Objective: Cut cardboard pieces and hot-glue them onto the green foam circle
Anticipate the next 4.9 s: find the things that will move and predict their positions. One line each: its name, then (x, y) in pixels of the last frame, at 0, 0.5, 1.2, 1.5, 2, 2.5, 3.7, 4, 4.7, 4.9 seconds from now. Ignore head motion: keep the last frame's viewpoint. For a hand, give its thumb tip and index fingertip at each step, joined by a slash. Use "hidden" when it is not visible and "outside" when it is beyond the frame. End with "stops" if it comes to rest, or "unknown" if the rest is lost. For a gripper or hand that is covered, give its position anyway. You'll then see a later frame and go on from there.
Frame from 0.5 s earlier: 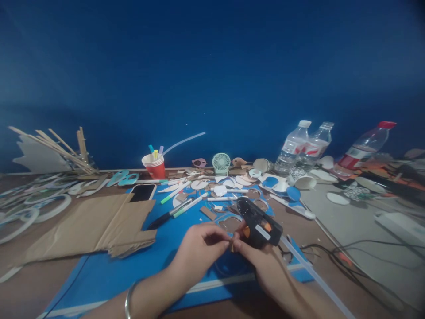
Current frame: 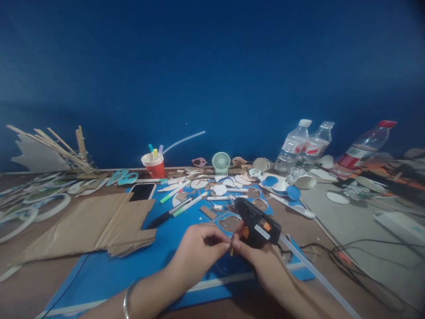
black hot glue gun: (258, 223) (263, 232) (265, 230) (262, 228) (261, 226) (262, 227) (257, 238) (255, 242) stops
small brown cardboard piece: (232, 247) (231, 250) (230, 242) (232, 248) (232, 243) (231, 238) (213, 217) (215, 218) stops
left hand: (229, 245)/(234, 251) (231, 247)/(233, 252) (229, 245)/(232, 240) (229, 250)/(231, 246) (231, 239)/(230, 239) (228, 239)/(229, 233) (211, 221)/(209, 232) stops
right hand: (234, 239)/(237, 235) (237, 240)/(233, 237) (236, 240)/(236, 240) (236, 244)/(236, 242) (235, 243)/(238, 241) (238, 237)/(237, 236) (243, 245)/(238, 246) (246, 252)/(239, 252) (243, 251)/(241, 258) (240, 252)/(238, 255)

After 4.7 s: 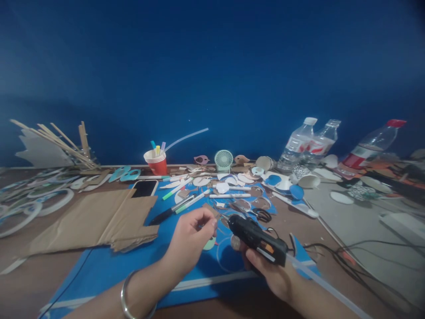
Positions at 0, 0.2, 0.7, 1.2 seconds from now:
black hot glue gun: (258, 240) (257, 242) (264, 220) (264, 227)
small brown cardboard piece: (218, 217) (218, 217) (226, 227) (222, 217)
left hand: (215, 220)/(214, 230) (215, 220)/(214, 230) (220, 230)/(221, 238) (214, 223)/(217, 226)
right hand: (247, 249)/(244, 256) (244, 249)/(241, 253) (248, 227)/(245, 229) (253, 230)/(246, 239)

